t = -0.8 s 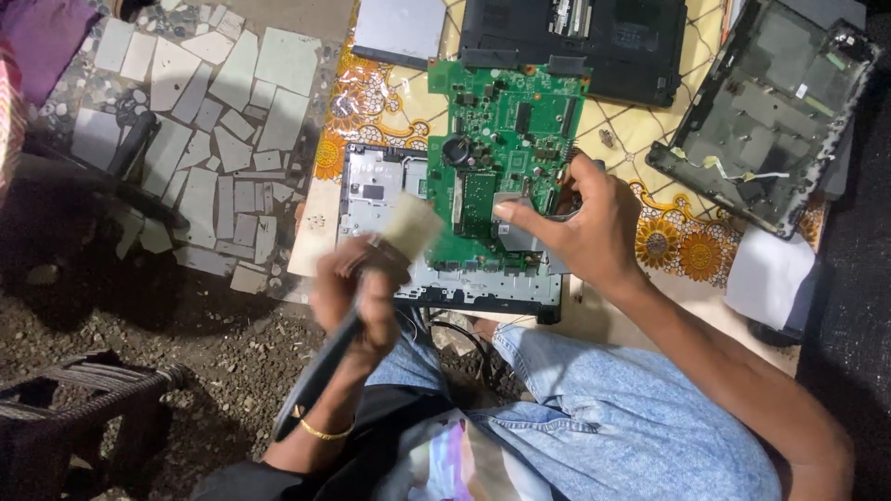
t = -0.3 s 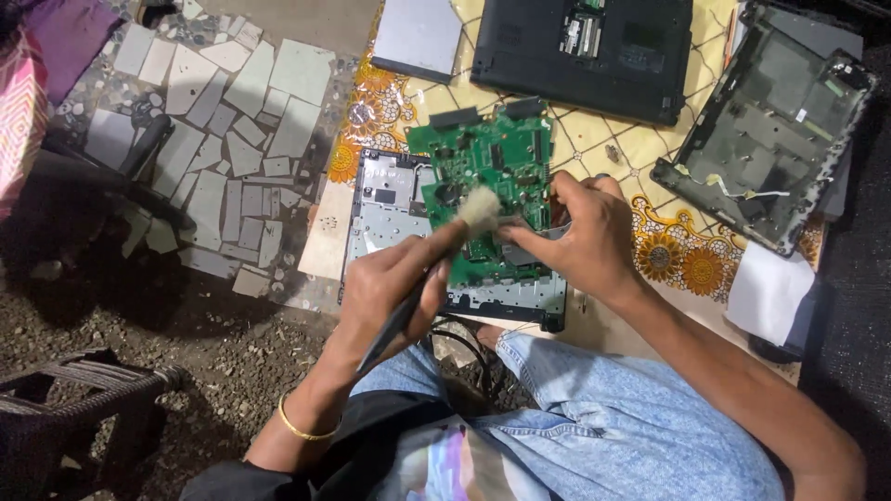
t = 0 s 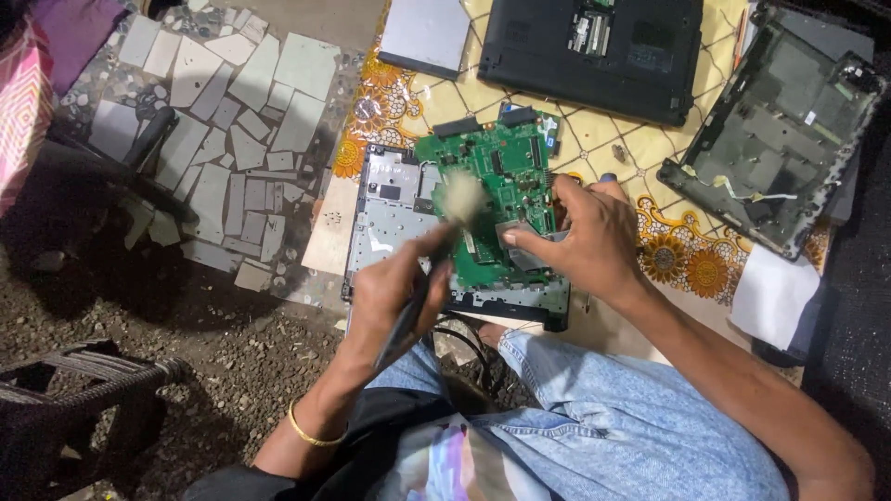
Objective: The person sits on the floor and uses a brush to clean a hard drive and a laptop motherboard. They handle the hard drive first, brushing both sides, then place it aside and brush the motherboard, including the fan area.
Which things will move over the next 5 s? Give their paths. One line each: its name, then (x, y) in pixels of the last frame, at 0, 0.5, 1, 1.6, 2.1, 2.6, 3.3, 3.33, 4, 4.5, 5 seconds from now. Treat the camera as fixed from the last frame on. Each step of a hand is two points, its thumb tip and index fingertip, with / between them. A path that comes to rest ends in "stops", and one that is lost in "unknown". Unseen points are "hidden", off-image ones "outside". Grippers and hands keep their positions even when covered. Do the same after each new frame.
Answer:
black-handled paintbrush: (425, 281) (388, 271) (374, 248) (449, 254) (339, 201) (283, 193) (300, 222) (312, 232) (370, 286) (412, 319) (420, 310)
green laptop motherboard with fan: (494, 200) (485, 219) (488, 235) (480, 253) (476, 248) (472, 257) (469, 258) (472, 258) (489, 237) (503, 202) (524, 172)
left hand: (432, 258)/(438, 227) (400, 262)/(399, 231) (393, 240)/(401, 215) (452, 242)/(469, 219) (346, 194)/(354, 168) (305, 185)/(327, 167) (339, 201)/(351, 181) (357, 212)/(366, 193) (383, 267)/(386, 251) (425, 308)/(433, 289) (430, 316)/(438, 305)
right hand: (515, 239)/(559, 221) (508, 250)/(552, 229) (508, 257)/(552, 238) (488, 265)/(539, 244) (508, 268)/(537, 248) (501, 276)/(525, 249) (503, 272)/(524, 246) (502, 272)/(525, 244) (509, 257)/(546, 238) (520, 237)/(571, 224) (531, 220)/(587, 212)

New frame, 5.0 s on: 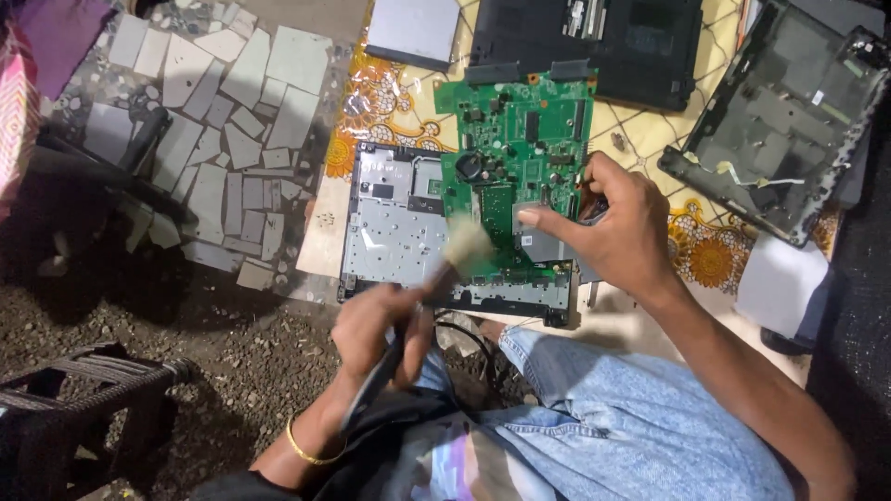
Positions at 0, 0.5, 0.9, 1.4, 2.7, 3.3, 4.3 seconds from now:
black-handled paintbrush: (412, 317) (405, 332) (438, 294) (484, 303) (474, 284) (434, 300) (402, 254)
green laptop motherboard with fan: (515, 170) (535, 160) (617, 111) (610, 98) (587, 99) (503, 184) (483, 238)
left hand: (423, 323)/(431, 311) (431, 309)/(446, 299) (465, 313)/(456, 289) (499, 307)/(513, 288) (486, 286)/(492, 268) (442, 292)/(463, 293) (417, 280)/(429, 269)
right hand: (524, 219)/(583, 209) (558, 194)/(602, 186) (614, 156)/(635, 149) (603, 160)/(613, 155) (577, 169)/(595, 162) (526, 214)/(561, 215) (509, 256)/(543, 242)

